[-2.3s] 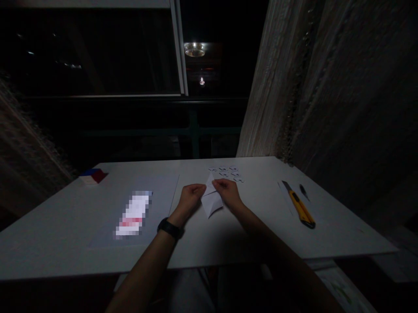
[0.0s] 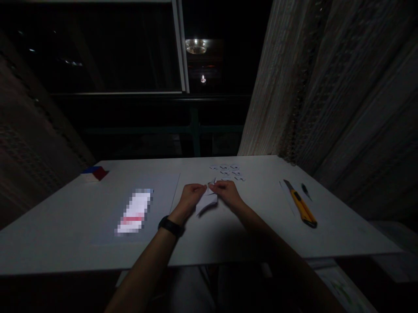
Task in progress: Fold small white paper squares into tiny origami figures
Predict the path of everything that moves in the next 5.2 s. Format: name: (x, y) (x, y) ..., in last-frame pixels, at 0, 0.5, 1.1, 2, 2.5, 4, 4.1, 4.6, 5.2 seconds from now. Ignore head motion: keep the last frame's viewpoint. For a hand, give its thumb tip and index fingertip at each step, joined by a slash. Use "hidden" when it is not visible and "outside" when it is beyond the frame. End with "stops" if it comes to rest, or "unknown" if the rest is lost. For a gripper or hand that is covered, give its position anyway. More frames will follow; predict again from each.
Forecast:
left hand: (209, 187)/(208, 191) (211, 193)/(209, 187) (212, 191)/(209, 187) (211, 192)/(212, 183) (210, 189)/(208, 181) (211, 189)/(208, 185) (211, 189)/(209, 186) (210, 190)/(208, 187) (211, 189)/(210, 184)
right hand: (210, 186)/(211, 191) (212, 186)/(211, 190) (212, 185)/(212, 189) (212, 186)/(212, 186) (213, 187)/(217, 174) (212, 189)/(211, 185) (211, 189)/(211, 186) (211, 192)/(212, 182) (211, 187)/(217, 180)

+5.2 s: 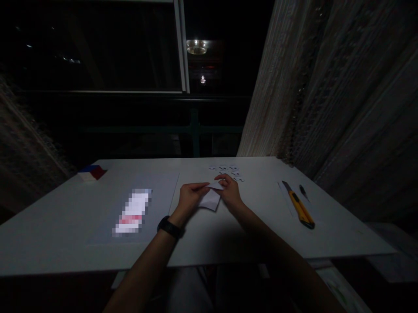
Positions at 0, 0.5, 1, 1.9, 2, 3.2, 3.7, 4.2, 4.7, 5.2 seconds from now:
folded white paper: (210, 197) (208, 194) (208, 194) (209, 203) (209, 203) (209, 196) (206, 204) (206, 202) (206, 195) (207, 197)
left hand: (210, 189)/(209, 184) (207, 188)/(205, 183) (207, 189)/(207, 184) (213, 192)/(210, 195) (212, 192)/(209, 194) (208, 186)/(206, 182) (210, 189)/(208, 190) (207, 187)/(205, 192) (206, 182)/(203, 191) (205, 181)/(208, 187)
right hand: (210, 188)/(216, 180) (211, 188)/(214, 180) (214, 182)/(211, 185) (212, 188)/(213, 188) (211, 187)/(213, 188) (212, 189)/(215, 184) (209, 196)/(210, 188) (208, 196)/(209, 187) (215, 183)/(211, 176) (215, 186)/(212, 182)

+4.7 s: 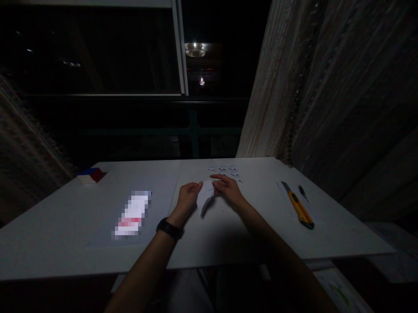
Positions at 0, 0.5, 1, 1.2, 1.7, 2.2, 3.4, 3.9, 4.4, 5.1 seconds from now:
right hand: (214, 184)/(211, 177) (214, 188)/(212, 183) (217, 187)/(214, 182) (217, 186)/(214, 182) (212, 186)/(211, 184) (211, 187)/(209, 185) (212, 190)/(207, 185) (211, 190)/(207, 185) (209, 192)/(205, 184) (205, 192)/(206, 192)

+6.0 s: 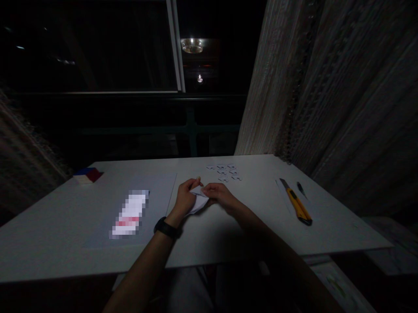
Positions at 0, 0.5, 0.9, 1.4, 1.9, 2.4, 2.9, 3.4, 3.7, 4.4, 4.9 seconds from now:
left hand: (201, 180)/(203, 187) (204, 183)/(201, 192) (205, 183)/(201, 192) (203, 182)/(202, 191) (200, 180)/(199, 192) (206, 192)/(200, 192) (207, 197)/(203, 197) (208, 197)/(204, 196) (208, 199)/(204, 198) (208, 189)/(207, 195) (206, 184)/(203, 192)
right hand: (202, 191)/(204, 194) (203, 190)/(207, 196) (204, 190)/(207, 196) (202, 193)/(204, 197) (203, 189)/(206, 197) (207, 189)/(208, 193) (209, 195)/(209, 200) (209, 195)/(209, 201) (209, 195)/(210, 202) (207, 197)/(211, 198) (204, 191)/(207, 195)

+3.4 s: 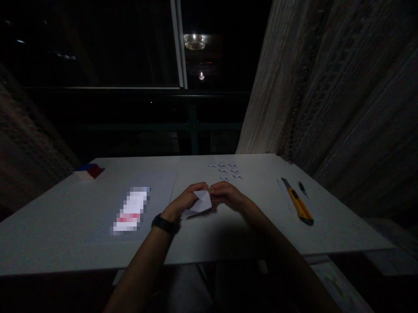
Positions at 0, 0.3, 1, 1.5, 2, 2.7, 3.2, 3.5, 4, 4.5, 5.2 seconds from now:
folded white paper: (201, 202) (203, 203) (203, 204) (200, 200) (202, 202) (206, 201) (208, 199) (208, 199) (209, 196) (209, 199) (211, 200)
left hand: (209, 195)/(205, 194) (210, 197)/(205, 196) (210, 187)/(208, 193) (207, 182)/(204, 190) (205, 185)/(203, 190) (208, 186)/(205, 194) (207, 185)/(204, 196) (207, 185)/(208, 189) (210, 188)/(208, 184) (209, 190)/(208, 186) (212, 190)/(210, 194)
right hand: (210, 193)/(210, 199) (210, 193)/(211, 200) (208, 195)/(212, 196) (206, 189)/(208, 193) (203, 191)/(209, 194) (208, 188)/(212, 192) (209, 186)/(211, 191) (209, 185)/(210, 187) (210, 183)/(211, 179) (205, 188)/(203, 187) (208, 185)/(211, 187)

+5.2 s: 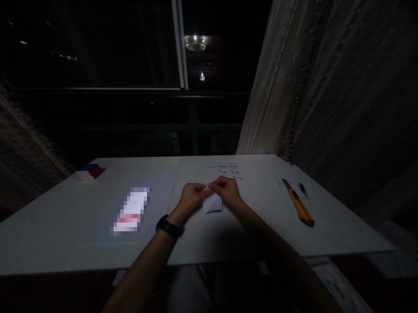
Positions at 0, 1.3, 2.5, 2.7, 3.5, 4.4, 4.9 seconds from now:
right hand: (209, 185)/(212, 187) (209, 195)/(212, 192) (207, 197)/(210, 187) (208, 196)/(210, 186) (208, 194)/(210, 188) (211, 194)/(214, 192) (212, 194)/(215, 194)

